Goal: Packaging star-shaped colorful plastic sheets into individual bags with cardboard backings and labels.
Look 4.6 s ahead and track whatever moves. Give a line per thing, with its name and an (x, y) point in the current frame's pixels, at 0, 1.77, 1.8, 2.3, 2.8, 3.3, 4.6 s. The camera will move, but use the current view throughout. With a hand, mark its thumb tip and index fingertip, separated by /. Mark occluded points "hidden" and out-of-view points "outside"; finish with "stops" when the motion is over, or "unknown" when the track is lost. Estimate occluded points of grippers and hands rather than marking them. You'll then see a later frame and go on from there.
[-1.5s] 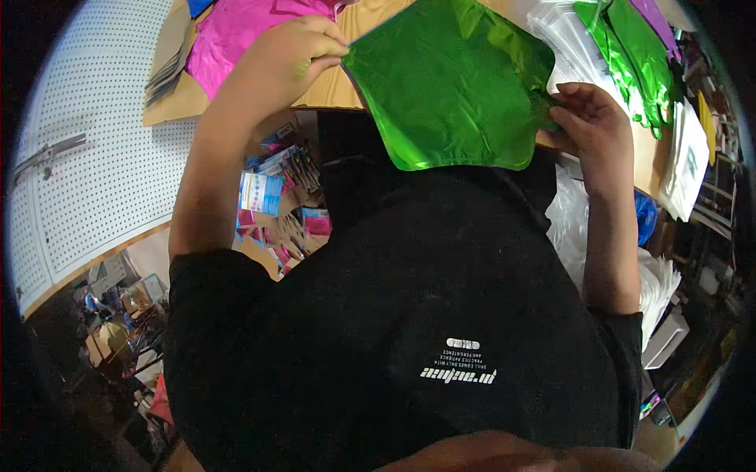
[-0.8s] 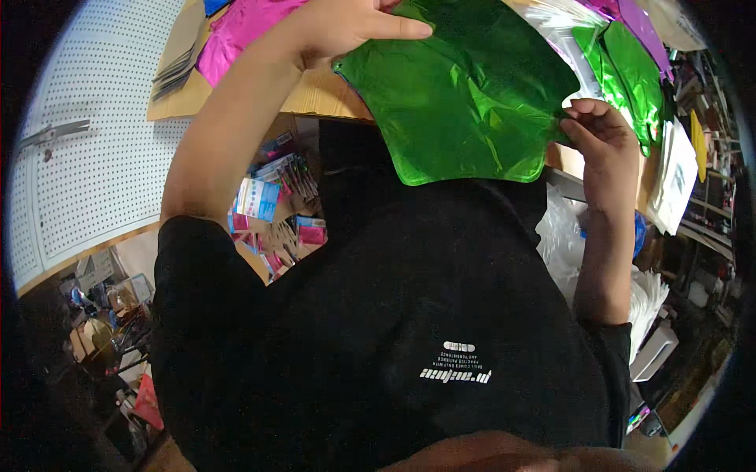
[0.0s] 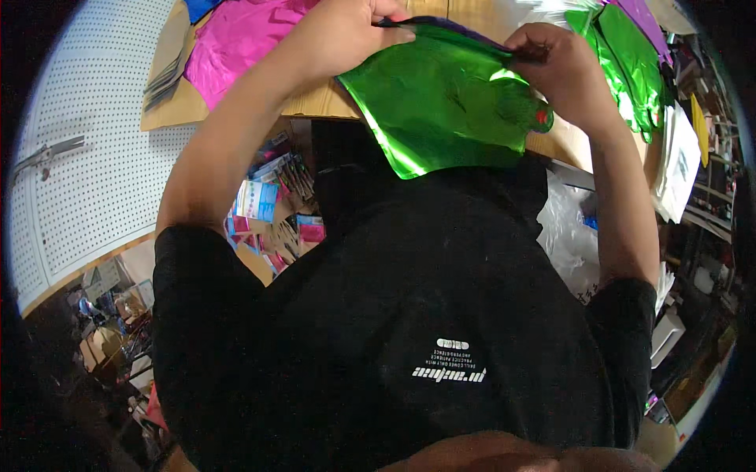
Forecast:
stack of star-shaped foil sheets (green and pink): (446, 94) (444, 104) (442, 104) (441, 103) (431, 85) (439, 86) (457, 86)
left hand: (402, 39)/(406, 36) (392, 71)/(422, 72) (393, 71)/(422, 73) (397, 73)/(422, 72) (418, 87)/(411, 66) (427, 55)/(413, 47) (455, 90)/(455, 34)
right hand: (513, 68)/(508, 56) (451, 144)/(419, 113) (455, 148)/(424, 117) (453, 145)/(438, 125) (458, 80)/(461, 67) (464, 81)/(473, 62) (485, 117)/(481, 67)

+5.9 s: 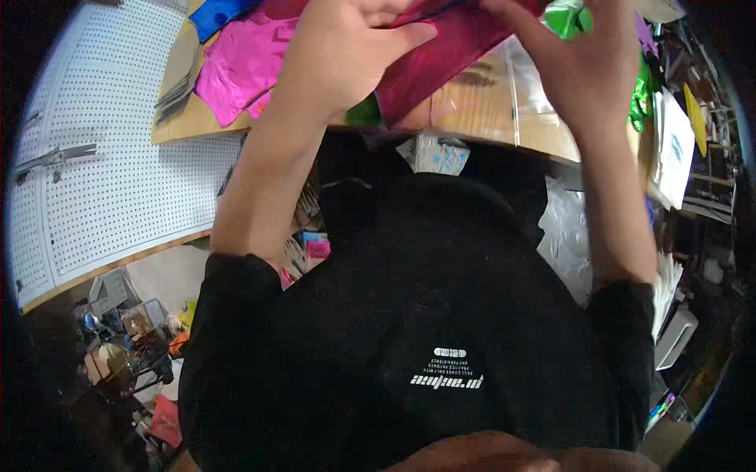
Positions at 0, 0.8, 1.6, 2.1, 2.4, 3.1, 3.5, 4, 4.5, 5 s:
stack of star-shaped foil sheets (green and pink): (443, 53) (456, 103) (466, 144) (459, 130) (456, 132) (452, 124) (451, 102) (439, 108) (436, 106) (451, 130)
left hand: (426, 36)/(423, 25) (435, 86)/(433, 94) (421, 99)/(456, 94) (414, 73)/(440, 55) (449, 94)/(455, 98) (437, 91)/(443, 94) (430, 97)/(431, 91) (425, 104)/(425, 75) (420, 82)/(421, 80) (427, 117)/(434, 112)
right hand: outside (478, 92)/(472, 74) (489, 98)/(484, 101) (497, 90)/(487, 92) (498, 94)/(490, 93) (475, 81)/(472, 57) (462, 95)/(461, 63) (462, 105)/(462, 73) (479, 83)/(486, 47) (483, 120)/(478, 104)

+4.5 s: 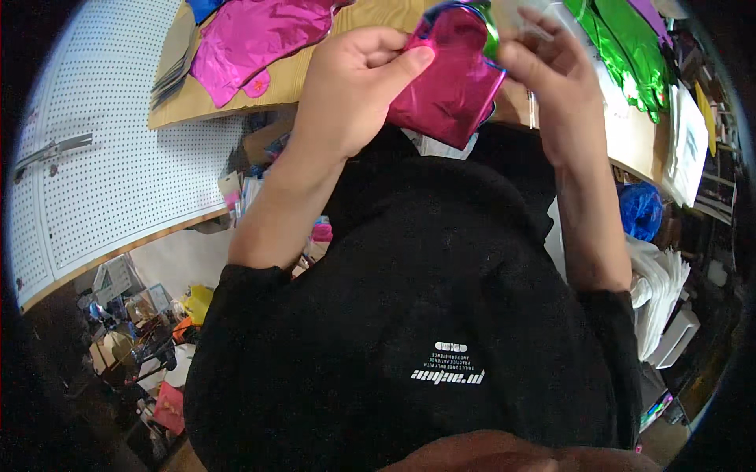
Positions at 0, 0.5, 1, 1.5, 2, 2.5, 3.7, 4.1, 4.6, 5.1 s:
stack of star-shaped foil sheets (green and pink): (446, 80) (463, 107) (458, 144) (464, 141) (462, 137) (460, 136) (470, 126) (467, 134) (475, 136) (474, 140)
left hand: (428, 54)/(429, 53) (436, 92)/(443, 87) (410, 104)/(437, 96) (428, 106)/(446, 104) (446, 116)/(451, 90) (444, 123)/(449, 114) (448, 133)/(453, 124) (451, 151)/(451, 145) (286, 68)/(290, 45) (165, 71)/(174, 58)
right hand: (494, 56)/(501, 20) (497, 97)/(492, 79) (502, 120)/(494, 110) (511, 121)/(500, 123) (492, 115)/(493, 98) (488, 118)/(484, 91) (478, 118)/(476, 100) (471, 138)/(468, 116) (483, 137)/(487, 114) (481, 140)/(485, 120)

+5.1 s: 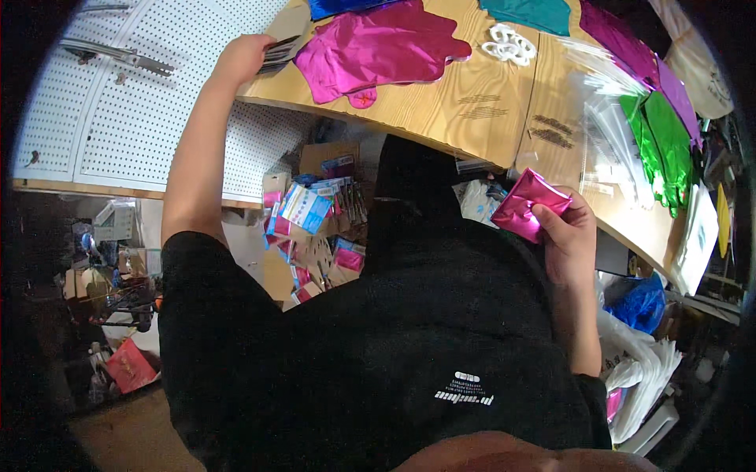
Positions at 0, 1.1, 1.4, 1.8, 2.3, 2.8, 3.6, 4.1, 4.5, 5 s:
stack of star-shaped foil sheets (green and pink): (530, 205) (527, 210) (528, 203) (494, 192) (420, 128) (390, 165) (454, 210) (470, 218) (470, 222) (474, 214)
brown cardboard backing card: (283, 29) (445, 108) (449, 136) (433, 134) hidden hidden hidden hidden hidden hidden
brown cardboard backing card with blue label flap: hidden (279, 36) (279, 36) (279, 36) (279, 36) (279, 36) (279, 36) (283, 30) (279, 37) (392, 93)
left hand: (261, 51)/(273, 43) (467, 157)/(461, 149) (470, 163)/(465, 145) (477, 192)/(478, 176) (411, 130)/(409, 116) (384, 168)/(382, 156) (435, 222)/(436, 205) (275, 51)/(279, 38) (273, 53)/(269, 48) (417, 132)/(408, 129)
right hand: (536, 206)/(542, 191) (535, 214)/(541, 195) (533, 206)/(539, 189) (502, 199)/(505, 189) (462, 207)/(477, 180) (455, 199)/(460, 188) (458, 225)/(460, 210) (482, 220)/(483, 210) (481, 223)/(482, 211) (486, 214)/(487, 201)

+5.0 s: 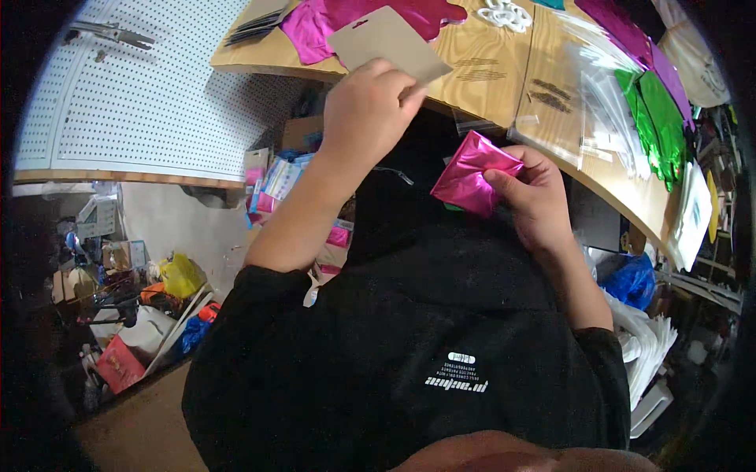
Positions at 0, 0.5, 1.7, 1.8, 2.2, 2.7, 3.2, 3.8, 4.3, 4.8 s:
stack of star-shaped foil sheets (green and pink): (475, 175) (450, 137) (447, 124) (450, 124) (468, 134) (470, 135) (488, 146) (528, 162) (550, 163) (549, 162)
brown cardboard backing card with blue label flap: (389, 50) (396, 64) (444, 118) (447, 119) (465, 124) (464, 130) (482, 136) (510, 150) (540, 150) (540, 146)
left hand: (415, 90)/(405, 87) (442, 137)/(438, 124) (435, 121)/(432, 112) (438, 121)/(436, 112) (469, 136)/(468, 122) (475, 135)/(470, 123) (485, 138)/(478, 142) (511, 178)/(499, 127) (503, 25)/(497, 10) (502, 7)/outside
right hand: (488, 175)/(488, 162) (459, 139)/(460, 127) (491, 138)/(504, 123) (494, 144)/(505, 128) (510, 136)/(515, 117) (503, 140)/(503, 122) (513, 151)/(522, 143) (546, 172)/(556, 149) (564, 176)/(573, 156) (564, 174)/(573, 155)

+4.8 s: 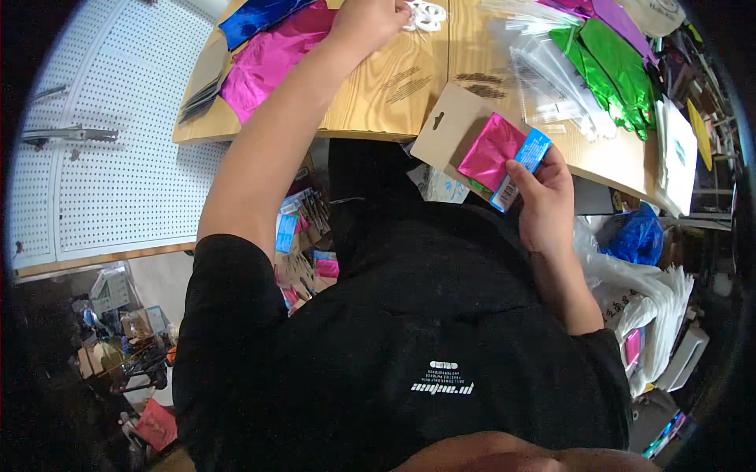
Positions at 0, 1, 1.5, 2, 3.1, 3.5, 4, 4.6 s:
small white ribbon coil: (408, 17) (379, 33) (345, 23) (397, 88) hidden hidden hidden hidden
left hand: (408, 10)/(399, 5) (377, 26)/(376, 28) (333, 12)/(340, 5) (394, 85)/(386, 74) (474, 144)/(471, 130) (480, 153)/(479, 127) (445, 112)/(398, 74) (473, 164)/(466, 126)

